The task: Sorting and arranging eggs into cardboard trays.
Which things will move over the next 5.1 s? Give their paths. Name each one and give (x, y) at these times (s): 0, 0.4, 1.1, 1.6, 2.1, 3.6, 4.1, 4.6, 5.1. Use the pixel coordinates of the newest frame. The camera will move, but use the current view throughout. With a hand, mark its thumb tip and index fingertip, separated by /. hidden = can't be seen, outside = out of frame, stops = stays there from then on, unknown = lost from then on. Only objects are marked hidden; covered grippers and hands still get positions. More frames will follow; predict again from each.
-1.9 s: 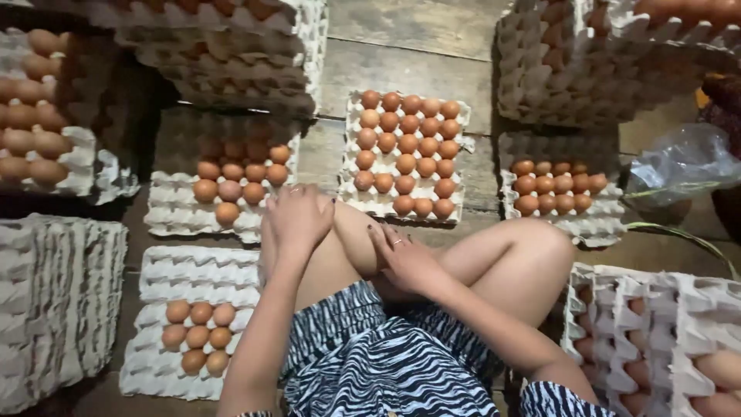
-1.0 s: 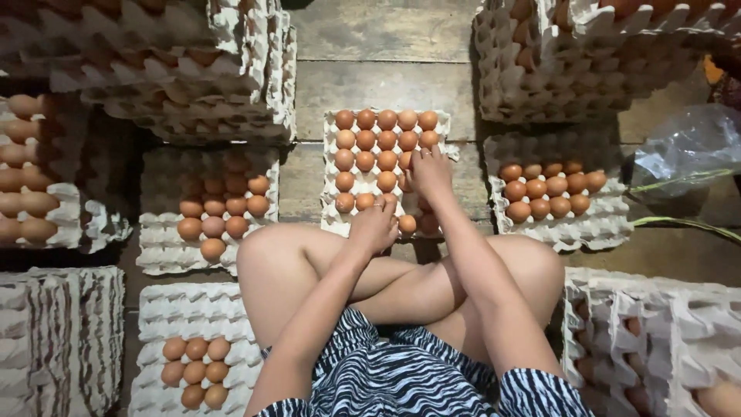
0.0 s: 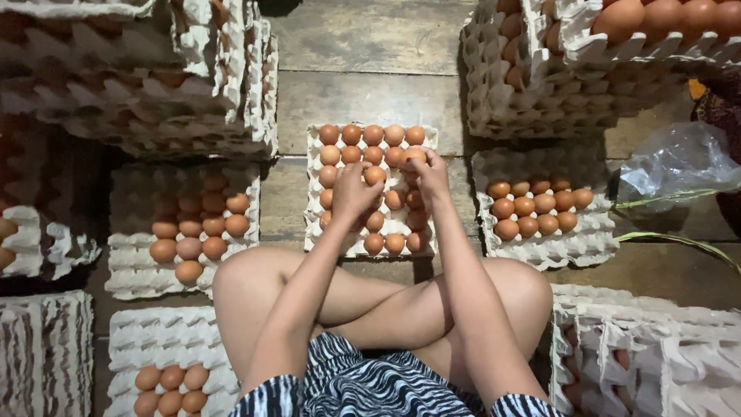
brown egg: (374, 175) (348, 209) (345, 262) (242, 287) hidden (212, 271) (209, 275) (199, 278) (184, 293)
brown egg: (415, 156) (393, 191) (359, 227) (235, 254) (150, 284) (163, 276) stops
left hand: (384, 185)/(370, 168) (344, 198)/(351, 191) (362, 229)/(355, 220) (249, 258)/(243, 250) (167, 280)/(149, 278) (233, 272)/(206, 263) (230, 274)/(202, 273) (215, 278)/(187, 278) (171, 281)/(174, 280)
right hand: (409, 160)/(414, 146) (394, 181)/(387, 173) (352, 238)/(354, 203) (326, 290)/(311, 261) (307, 303)/(297, 275) (310, 300)/(302, 271) stops

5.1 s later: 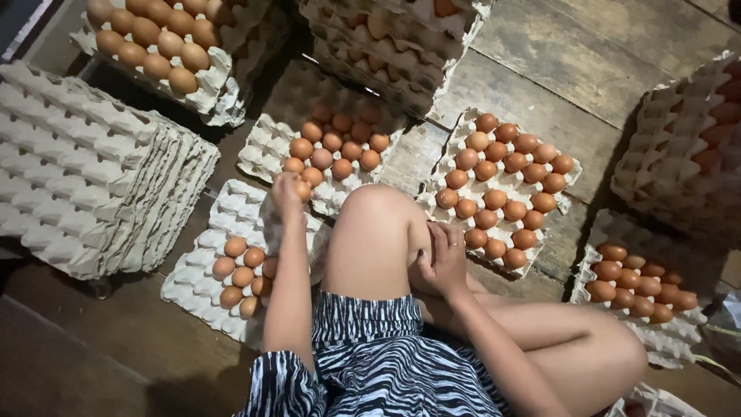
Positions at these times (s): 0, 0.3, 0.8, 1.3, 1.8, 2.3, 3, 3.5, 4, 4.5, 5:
brown egg: (301, 190) (312, 188) (330, 186) stops
brown egg: (311, 176) (311, 176) (308, 180) (305, 183) (313, 174) (314, 175) (313, 175) (289, 153) hidden hidden hidden
pale pinkish egg: (321, 159) (321, 159) (321, 159) (321, 159) (321, 159) (321, 159) (321, 159) (321, 159) (323, 157) (310, 175) (314, 175)
left hand: (295, 174)/(297, 175) (319, 183)/(300, 169) (335, 196)/(324, 179) (318, 192)/(299, 175) (317, 187)/(304, 165) (316, 186)/(306, 170) (318, 185)/(303, 168) (278, 153)/(285, 150) (326, 168)/(311, 149) (313, 185)/(301, 171) (317, 186)/(305, 167)

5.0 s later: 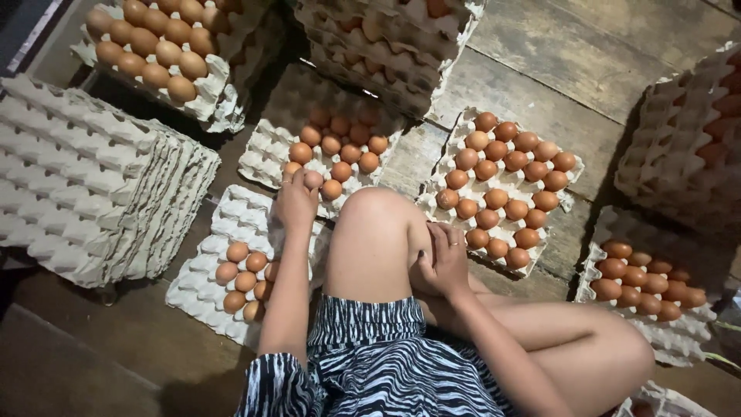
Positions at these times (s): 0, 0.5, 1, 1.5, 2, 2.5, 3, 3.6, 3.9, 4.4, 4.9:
brown egg: (467, 160) (467, 160) (467, 160) (467, 160) (467, 160) (467, 160) (467, 163) (460, 161) (457, 164) (446, 164) (439, 166)
left hand: (316, 190)/(303, 172) (318, 164)/(302, 146) (324, 173)/(316, 153) (325, 168)/(315, 156) (458, 185)/(450, 174) (471, 186)/(457, 167) (474, 172)/(471, 155) (470, 157)/(465, 151) (475, 148)/(474, 148) (454, 140)/(461, 150) (451, 148)/(453, 155)
right hand: (420, 253)/(428, 225) (420, 254)/(427, 225) (420, 252)/(427, 224) (421, 253)/(429, 224) (422, 255)/(430, 225) (429, 243)/(434, 226) (432, 239)/(437, 224) (433, 237)/(437, 220) (435, 232)/(435, 219) (513, 222)/(524, 203) (508, 210)/(528, 202)

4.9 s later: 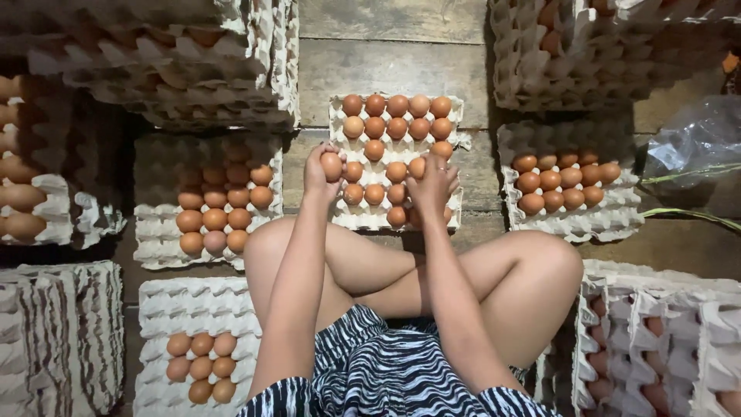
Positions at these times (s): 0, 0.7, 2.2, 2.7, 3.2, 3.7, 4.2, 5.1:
brown egg: (330, 166) hidden hidden hidden (226, 253) hidden hidden (253, 219)
brown egg: (417, 168) (415, 176) (259, 244) (248, 242) stops
left hand: (327, 146)/(332, 151) (371, 192)/(370, 181) (270, 251)/(252, 238) (257, 251)/(241, 234) (212, 244)/(217, 245) (265, 222)/(249, 204) (256, 213)/(241, 201) (368, 199)/(369, 186)
right hand: (409, 178)/(423, 161) (426, 169)/(411, 169) (344, 225)/(338, 222) (342, 223)/(342, 222) (341, 219)/(341, 219) (356, 213)/(350, 208) (399, 191)/(400, 186) (438, 179)/(443, 167)

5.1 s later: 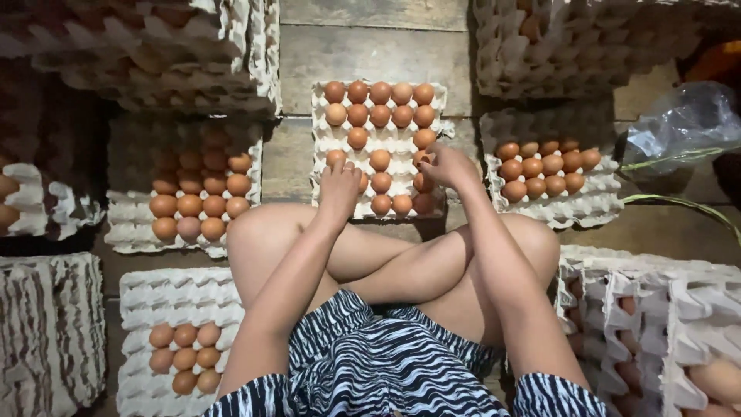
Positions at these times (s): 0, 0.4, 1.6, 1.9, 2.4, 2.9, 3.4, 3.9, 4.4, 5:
brown egg: (360, 182) (361, 179) (343, 166) (350, 177) (335, 173) hidden hidden hidden hidden hidden
brown egg: (424, 116) (424, 116) (400, 113) (368, 141) (348, 139) (212, 139) (249, 132) (264, 144) stops
left hand: (354, 185)/(355, 173) (364, 194)/(358, 164) (347, 145)/(359, 142) (349, 130)/(374, 148) (332, 138)/(346, 141) (203, 142)/(195, 143) (245, 144)/(246, 153) (214, 138)/(212, 145) (203, 112)/(198, 122) (217, 141)/(180, 128)
right hand: (422, 164)/(428, 152) (411, 161)/(435, 148) (406, 106)/(402, 97) (373, 146)/(364, 115) (370, 168)/(355, 139) (329, 248)/(319, 218) stops

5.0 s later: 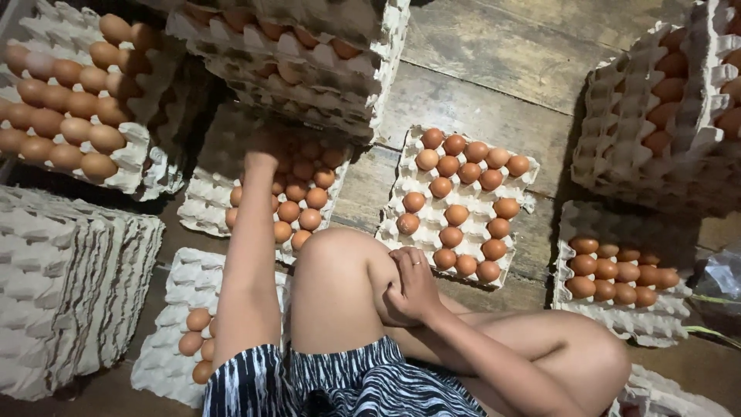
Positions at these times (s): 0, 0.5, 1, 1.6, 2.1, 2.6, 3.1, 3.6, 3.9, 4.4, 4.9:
brown egg: (475, 151) (475, 151) (475, 151) (475, 151) (473, 149) (487, 131) (403, 186) (404, 178) (396, 174) (402, 176) (400, 213)
brown egg: (454, 145) (454, 145) (454, 145) (454, 145) (454, 145) (454, 145) (454, 145) (454, 145) (454, 145) (452, 142) (436, 175)
left hand: (307, 150)/(278, 128) (350, 206)/(340, 211) (355, 220)/(353, 216) (429, 178)/(443, 154) (471, 157)/(479, 149) (485, 144)/(482, 117) (391, 159)/(406, 172) (399, 161)/(406, 163) (385, 157)/(398, 161) (387, 157)/(400, 157) (408, 169)/(429, 200)
right hand: (393, 287)/(391, 257) (392, 285)/(392, 254) (392, 284)/(392, 255) (390, 284)/(391, 253) (389, 280)/(390, 250) (394, 279)/(397, 250) (391, 281)/(392, 250) (398, 280)/(394, 251) (438, 188)/(441, 187) (440, 147)/(455, 136) (445, 183)/(445, 164)

